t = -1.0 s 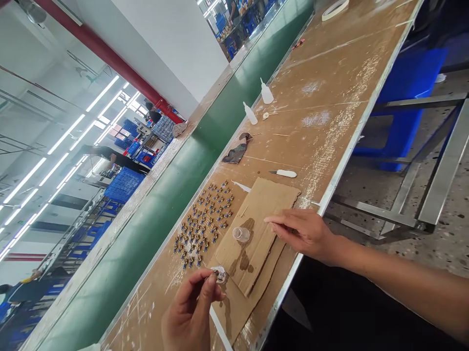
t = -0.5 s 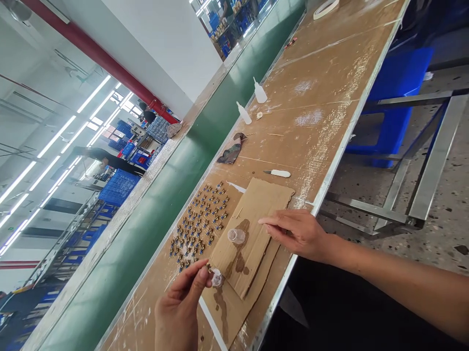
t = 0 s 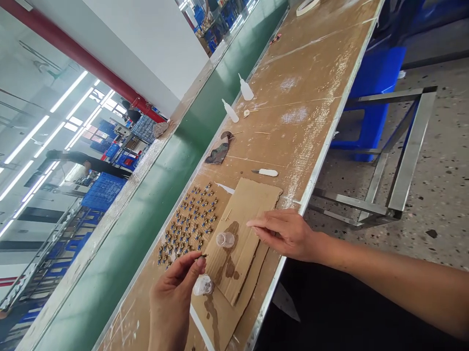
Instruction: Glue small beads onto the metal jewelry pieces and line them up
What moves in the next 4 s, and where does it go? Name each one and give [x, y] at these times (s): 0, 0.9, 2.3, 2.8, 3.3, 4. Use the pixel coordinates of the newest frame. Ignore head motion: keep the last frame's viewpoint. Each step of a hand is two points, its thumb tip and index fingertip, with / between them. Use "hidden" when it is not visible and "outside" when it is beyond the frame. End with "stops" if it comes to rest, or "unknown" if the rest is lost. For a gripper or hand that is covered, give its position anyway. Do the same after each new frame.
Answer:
small gold and blue metal jewelry piece: [203, 256] [219, 240] outside outside outside outside
left hand: [206, 261]/[199, 255] [217, 243]/[217, 243] outside outside outside outside
right hand: [258, 227]/[249, 228] [259, 225]/[252, 224] [259, 231]/[250, 230] [256, 229]/[251, 230] [257, 230]/[251, 230] [256, 248]/[247, 247]

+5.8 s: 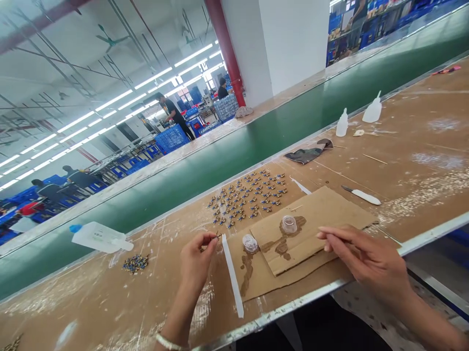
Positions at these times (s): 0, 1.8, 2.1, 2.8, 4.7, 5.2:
left hand: [216, 241]/[217, 241] [198, 267]/[203, 267] [207, 300]/[214, 295] [207, 312]/[213, 296] [135, 270]/[130, 268] [131, 278]/[131, 276]

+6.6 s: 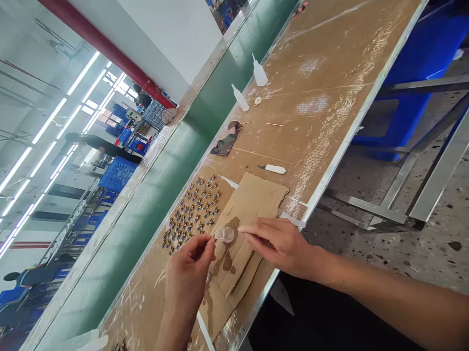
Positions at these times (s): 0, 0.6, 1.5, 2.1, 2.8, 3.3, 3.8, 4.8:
small gold and blue metal jewelry piece: [215, 239] [218, 234] [184, 348] [189, 345] [190, 342] outside outside [177, 283]
left hand: [216, 241]/[215, 244] [219, 237]/[218, 240] outside [188, 347]/outside [191, 340]/[191, 349] outside unknown
right hand: [249, 236]/[240, 233] [251, 235]/[241, 232] [251, 241]/[239, 239] [251, 241]/[239, 242] [251, 241]/[240, 241] [236, 309]/[224, 312] outside [233, 281]/[219, 285]

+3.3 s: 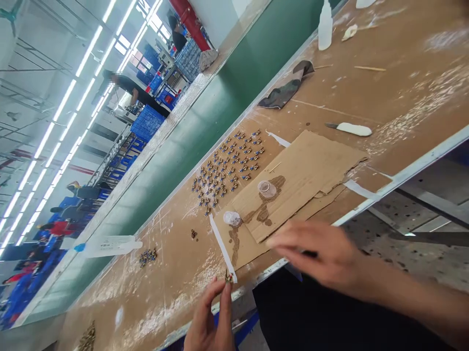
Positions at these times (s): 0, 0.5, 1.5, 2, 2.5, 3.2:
small gold and blue metal jewelry piece: [229, 278] [256, 310] [206, 217] hidden hidden hidden
right hand: [283, 247]/[271, 245] [269, 312]/[261, 308] [280, 224]/[266, 222] [282, 226]/[270, 220] [283, 229]/[269, 223] [282, 230]/[269, 225]

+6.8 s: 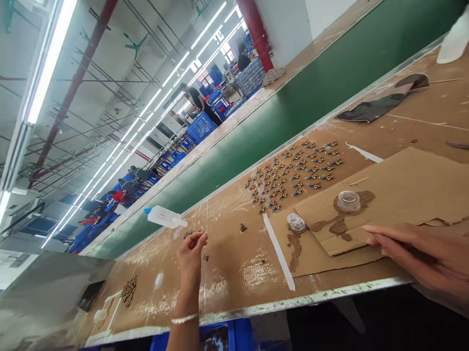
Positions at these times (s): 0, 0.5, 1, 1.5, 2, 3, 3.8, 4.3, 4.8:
small gold and blue metal jewelry piece: [204, 233] [255, 225] [334, 193] [357, 184] [359, 184] [263, 255] [263, 255] [266, 255] [288, 267]
left hand: [205, 233]/[204, 234] [254, 230]/[246, 229] [339, 198]/[323, 197] [360, 182]/[349, 188] [362, 181]/[351, 187] [266, 259]/[255, 260] [265, 257]/[257, 258] [269, 254]/[262, 259] [286, 273]/[276, 270]
right hand: [382, 244]/[364, 228] [399, 232]/[384, 222] [420, 226]/[394, 218] [420, 222]/[393, 216] [424, 221]/[396, 215] [408, 228]/[397, 219] [403, 229]/[390, 222] [402, 229]/[389, 222] [380, 252]/[366, 244]

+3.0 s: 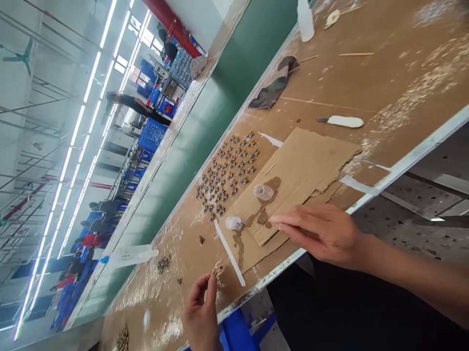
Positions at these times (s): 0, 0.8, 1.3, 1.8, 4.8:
small gold and blue metal jewelry piece: [216, 271] [219, 268] [220, 268] [232, 278] [195, 215]
left hand: [216, 276]/[213, 277] [218, 272]/[216, 272] [220, 268]/[219, 272] [228, 287]/[224, 284] [189, 209]/[188, 207]
right hand: [285, 225]/[274, 222] [284, 225]/[272, 224] [283, 225]/[272, 224] [273, 251]/[262, 249] [282, 227]/[270, 221]

